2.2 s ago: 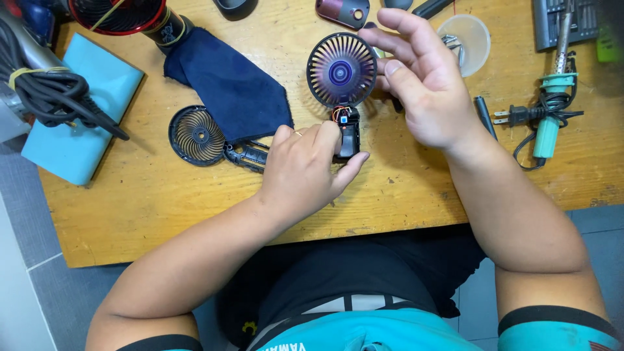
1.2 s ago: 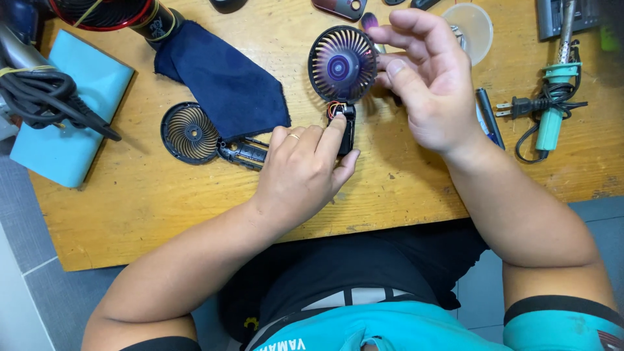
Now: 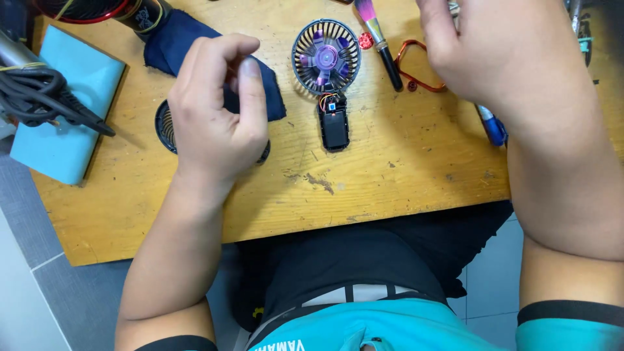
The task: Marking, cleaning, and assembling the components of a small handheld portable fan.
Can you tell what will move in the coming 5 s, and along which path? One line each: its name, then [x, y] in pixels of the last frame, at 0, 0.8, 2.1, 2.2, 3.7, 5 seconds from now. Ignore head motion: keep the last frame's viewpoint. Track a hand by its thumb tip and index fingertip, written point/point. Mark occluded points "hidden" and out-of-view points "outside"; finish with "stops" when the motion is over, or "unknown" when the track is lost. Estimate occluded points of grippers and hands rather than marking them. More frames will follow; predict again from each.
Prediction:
open fan body with purple blades: [328, 72] [328, 72] [328, 72] [328, 72] [328, 72] [317, 85]
left hand: [252, 65]/[256, 43] [287, 187]/[277, 159] [342, 154]/[323, 104] [343, 154]/[324, 104] [343, 154]/[325, 106] [342, 154]/[336, 108]

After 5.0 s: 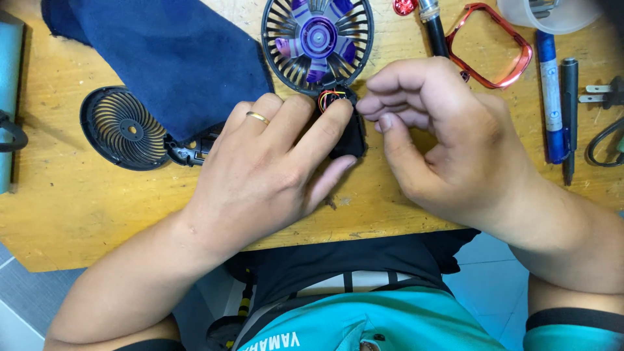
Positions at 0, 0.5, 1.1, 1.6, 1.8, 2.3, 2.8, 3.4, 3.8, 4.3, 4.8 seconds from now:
black fan grille cover with handle: [140, 133] [140, 133] [140, 133] [140, 133] [140, 133] [140, 133] [119, 117] [253, 213] [403, 110] [394, 108] [377, 113]
open fan body with purple blades: [322, 60] [322, 62] [321, 62] [322, 62] [321, 62] [322, 71] [295, 111] stops
left hand: [348, 154]/[346, 95] [353, 156]/[348, 96] [353, 156]/[348, 98] [349, 152]/[348, 96] [350, 148]/[347, 94] [353, 156]/[332, 90] [215, 161]/[177, 116] [296, 253]/[297, 236] outside outside outside
right hand: [387, 124]/[378, 85] [388, 127]/[379, 78] [386, 122]/[360, 109] [386, 132]/[360, 110] [382, 134]/[356, 113] [415, 94]/[409, 51] [420, 86]/[420, 58] [335, 250]/[306, 181] [426, 174]/[412, 130] [418, 172]/[405, 129] [404, 186]/[393, 136]

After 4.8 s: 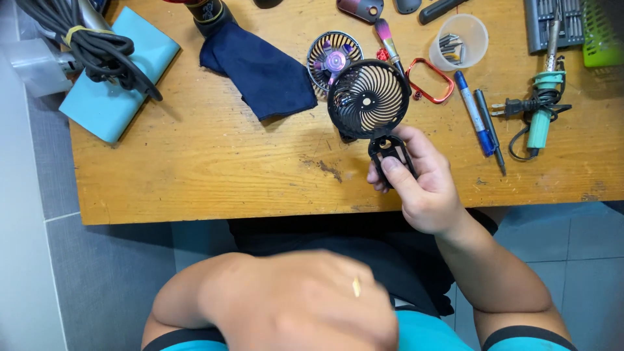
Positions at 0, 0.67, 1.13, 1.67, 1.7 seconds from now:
black fan grille cover with handle: [371, 109] [364, 95] [351, 81] [338, 97] [335, 92]
navy blue cloth: [259, 72] [254, 70] [341, 187] [348, 176] [342, 179]
left hand: [360, 275]/[384, 279] [285, 113]/[278, 106] [321, 180]/[342, 185] [348, 153]/[366, 146] [346, 151]/[361, 142]
right hand: [390, 159]/[382, 128] [382, 144]/[373, 112] [368, 156]/[371, 102] [354, 190]/[350, 121] [353, 195]/[353, 120]

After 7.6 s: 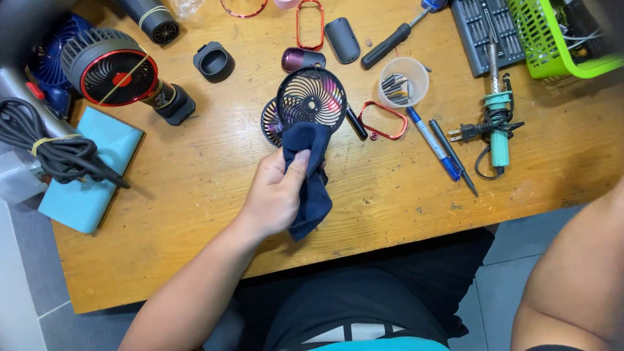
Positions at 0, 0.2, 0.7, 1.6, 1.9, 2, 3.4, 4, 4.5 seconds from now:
black fan grille cover with handle: [311, 107] [286, 97] [296, 117] [289, 121] [294, 122] [295, 121] [291, 129] [291, 124] [285, 141]
navy blue cloth: [311, 177] [319, 163] [329, 166] [324, 164] [322, 171] [323, 172] [326, 169] [324, 169] [336, 179]
left hand: [305, 156]/[316, 164] [306, 152]/[319, 131] [321, 165]/[324, 152] [325, 160]/[325, 156] [325, 164]/[326, 154] [327, 166]/[326, 155] [327, 164]/[330, 160] [326, 162]/[323, 152] [262, 151]/[261, 95]
right hand: outside/[602, 89] [404, 161]/[410, 130] [355, 161]/[369, 145] [333, 155]/[337, 154] [330, 161]/[330, 157] [333, 163]/[335, 162] [338, 166]/[340, 171] [334, 160]/[321, 154] [342, 168]/[326, 158]

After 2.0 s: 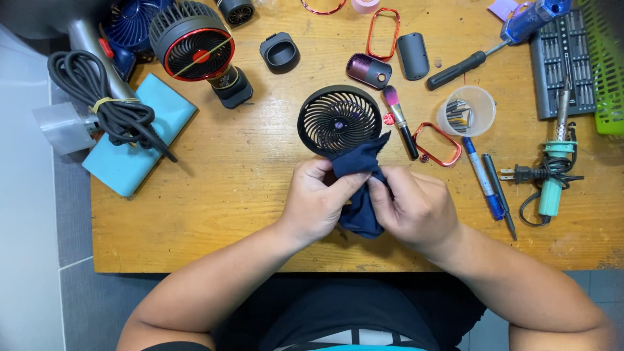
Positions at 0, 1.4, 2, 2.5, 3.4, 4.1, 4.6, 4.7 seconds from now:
black fan grille cover with handle: [340, 127] [337, 135] [338, 131] [326, 145] [312, 176] [311, 178] [319, 187] [317, 185]
navy blue cloth: [360, 183] [366, 182] [364, 181] [371, 192] [357, 214] [352, 201] [353, 212] [352, 212]
left hand: [364, 177]/[365, 165] [369, 177]/[372, 173] [368, 174]/[367, 164] [314, 157]/[312, 97] [288, 162]/[305, 146] [294, 168]/[310, 152] [306, 181]/[319, 163] [300, 178]/[315, 161]
right hand: [374, 176]/[375, 175] [378, 180]/[379, 185] [375, 174]/[363, 165] [380, 182]/[365, 169] [361, 212]/[349, 206] [370, 205]/[355, 200] [368, 208]/[366, 215] [366, 212]/[355, 212]

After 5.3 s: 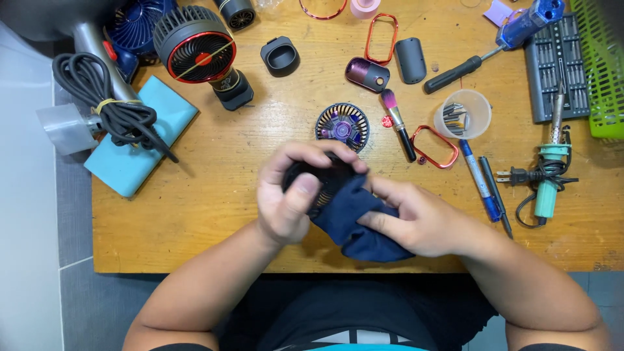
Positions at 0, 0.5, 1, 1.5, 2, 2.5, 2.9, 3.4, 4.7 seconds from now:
black fan grille cover with handle: [325, 185] [309, 180] [315, 186] [318, 193] [328, 195] [325, 189] [323, 188] [323, 194] [320, 189]
navy blue cloth: [357, 220] [348, 210] [356, 213] [352, 224] [350, 221] [350, 211] [348, 213] [351, 224] [367, 203]
left hand: [307, 177]/[324, 165] [291, 177]/[304, 165] [297, 190]/[310, 173] [305, 203]/[324, 182] [316, 198]/[333, 179] [310, 194]/[325, 177] [315, 192]/[328, 175] [313, 199]/[330, 181] [301, 203]/[317, 190]
right hand: [364, 219]/[362, 217] [363, 204]/[344, 208] [366, 205]/[371, 226] [359, 225]/[351, 225] [353, 221]/[355, 221] [354, 212]/[364, 225] [360, 215]/[366, 227] [355, 220]/[368, 236] [374, 198]/[358, 186]

